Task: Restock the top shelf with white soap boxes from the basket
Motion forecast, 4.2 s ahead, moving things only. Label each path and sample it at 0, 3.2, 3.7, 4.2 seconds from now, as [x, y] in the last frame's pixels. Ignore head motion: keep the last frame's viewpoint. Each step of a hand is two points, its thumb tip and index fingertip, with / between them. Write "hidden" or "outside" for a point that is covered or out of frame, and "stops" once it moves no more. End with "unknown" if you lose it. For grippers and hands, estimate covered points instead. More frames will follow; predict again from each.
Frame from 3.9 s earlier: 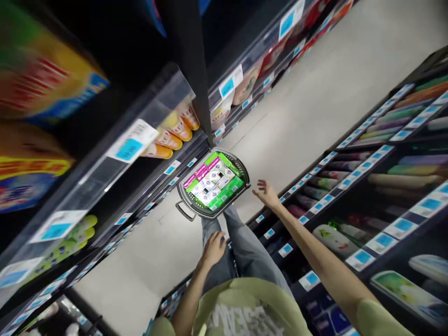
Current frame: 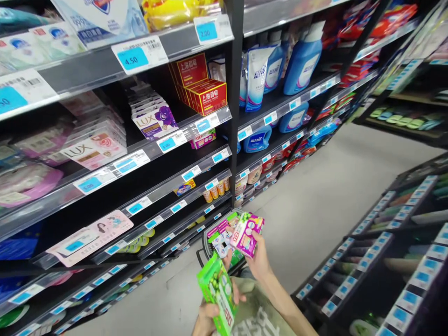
magenta laundry soap pack: [247, 233] [203, 142] [209, 139] [209, 139]
green laundry soap pack: hidden hidden [168, 275] [185, 251]
right hand: [250, 229]/[236, 226] [194, 151]/[212, 131] [194, 166]/[200, 154] [194, 259]/[194, 247]

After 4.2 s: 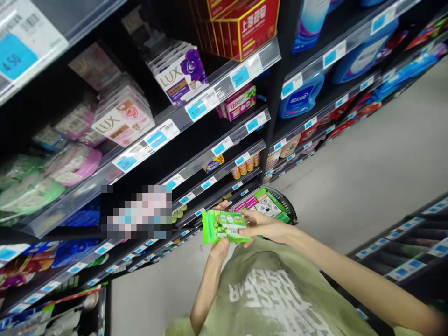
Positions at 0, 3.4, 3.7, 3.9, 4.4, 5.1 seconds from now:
green laundry soap pack: [225, 226] hidden [237, 202] [232, 198] [215, 190] [216, 180]

